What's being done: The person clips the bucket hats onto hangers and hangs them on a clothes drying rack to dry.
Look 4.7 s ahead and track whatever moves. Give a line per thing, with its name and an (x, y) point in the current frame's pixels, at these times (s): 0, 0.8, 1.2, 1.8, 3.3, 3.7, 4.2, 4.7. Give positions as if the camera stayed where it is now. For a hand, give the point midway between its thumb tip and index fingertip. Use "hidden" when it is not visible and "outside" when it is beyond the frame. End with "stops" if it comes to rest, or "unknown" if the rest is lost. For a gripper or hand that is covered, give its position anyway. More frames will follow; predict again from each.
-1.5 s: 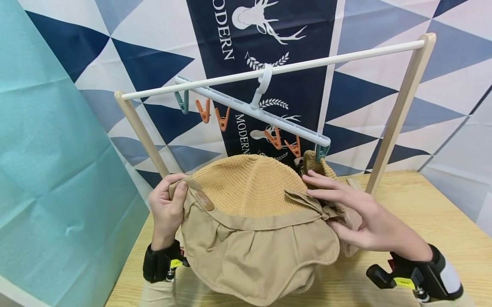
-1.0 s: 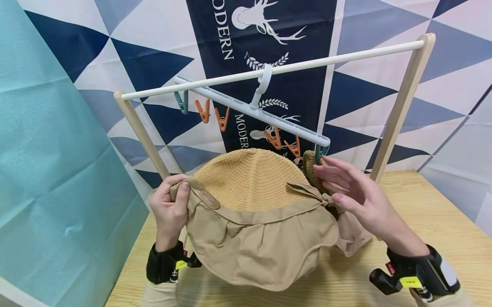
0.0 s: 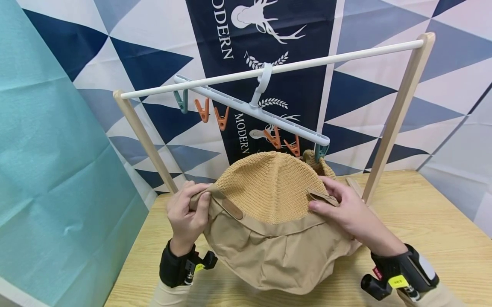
straw bucket hat with khaki brim: (275, 224) (280, 223) (282, 219) (282, 217) (277, 211) (276, 208) (280, 212) (280, 213)
left hand: (217, 189) (224, 189) (218, 183) (222, 179) (232, 192) (233, 191) (240, 194) (247, 193)
right hand: (316, 190) (321, 199) (328, 201) (329, 204) (326, 200) (327, 193) (316, 208) (317, 207)

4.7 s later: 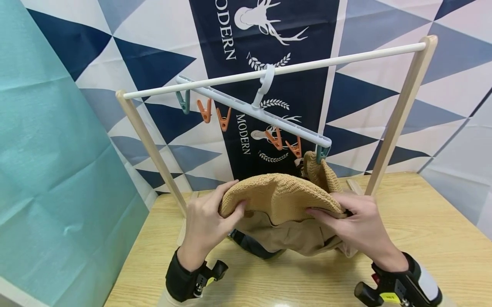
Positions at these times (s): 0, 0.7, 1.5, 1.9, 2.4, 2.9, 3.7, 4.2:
straw bucket hat with khaki brim: (281, 214) (286, 212) (281, 213) (271, 206) (259, 195) (251, 194) stops
left hand: (248, 193) (245, 196) (242, 196) (230, 191) (218, 186) stops
right hand: (319, 209) (331, 196) (320, 201) (328, 189) (340, 180) (343, 176) (343, 173) (343, 145)

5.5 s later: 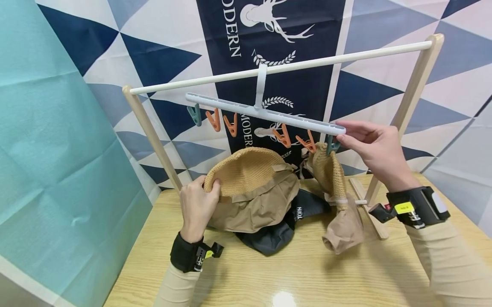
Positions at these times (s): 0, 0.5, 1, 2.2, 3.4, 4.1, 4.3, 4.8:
straw bucket hat with khaki brim: (251, 191) (252, 191) (251, 190) (243, 189) (241, 188) (250, 179) (257, 178) (260, 183)
straw bucket hat with pinkish brim: (337, 200) (326, 205) (315, 220) (313, 241) (297, 229) (298, 225) stops
light blue hanger with clips: (258, 113) (259, 113) (260, 115) (255, 121) (243, 114) (242, 114) stops
left hand: (223, 185) (222, 185) (221, 185) (219, 191) (216, 186) (228, 174) (235, 176) (239, 182)
right hand: (346, 130) (353, 126) (353, 134) (332, 161) (317, 164) (314, 163) stops

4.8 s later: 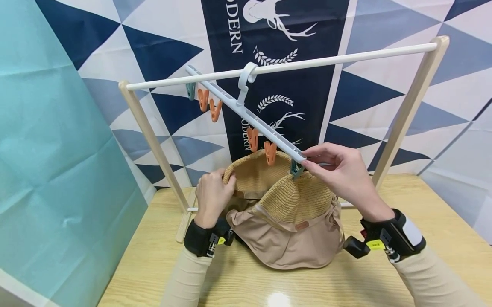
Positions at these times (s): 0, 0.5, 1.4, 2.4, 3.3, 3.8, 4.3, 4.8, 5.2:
right hand: (310, 159) (310, 152) (299, 121) (270, 123) (255, 131) (255, 132) (256, 133) (257, 137) (259, 137)

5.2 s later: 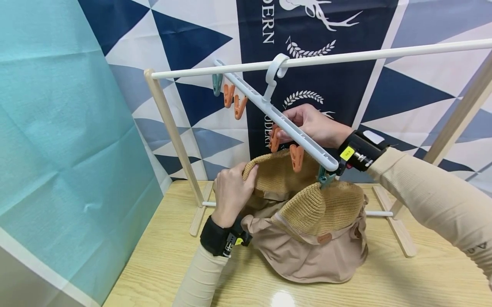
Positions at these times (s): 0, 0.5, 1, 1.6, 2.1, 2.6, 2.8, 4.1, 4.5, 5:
straw bucket hat with khaki brim: (277, 180) (277, 177) (275, 178) (277, 173) (278, 173) (278, 173) (278, 173) (273, 175) (273, 175) (272, 170)
straw bucket hat with pinkish brim: (314, 234) (315, 227) (314, 224) (315, 224) (314, 224) (316, 226) (317, 226) (316, 223) (317, 222) (316, 218)
left hand: (259, 174) (258, 172) (258, 167) (260, 161) (262, 159) (264, 157) (265, 158) (254, 170) (251, 175) (252, 167)
right hand: (285, 135) (288, 135) (291, 134) (292, 132) (291, 133) (288, 133) (288, 133) (287, 131) (288, 130) (308, 116)

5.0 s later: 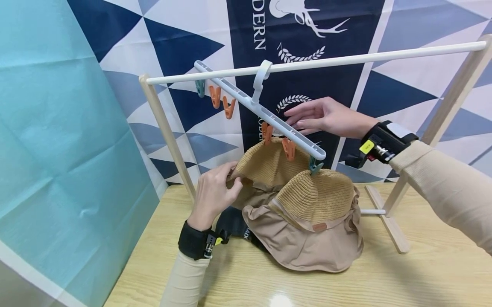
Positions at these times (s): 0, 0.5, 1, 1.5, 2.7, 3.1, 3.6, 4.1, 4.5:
straw bucket hat with khaki brim: (265, 174) (265, 174) (265, 174) (266, 174) (266, 173) (266, 173) (267, 173) (270, 174) (276, 171)
left hand: (246, 171) (246, 169) (247, 169) (249, 169) (249, 170) (249, 171) (250, 171) (254, 172) (257, 173)
right hand: (300, 120) (320, 120) (325, 118) (333, 118) (358, 147) (348, 154) (326, 161) (332, 155) (339, 144)

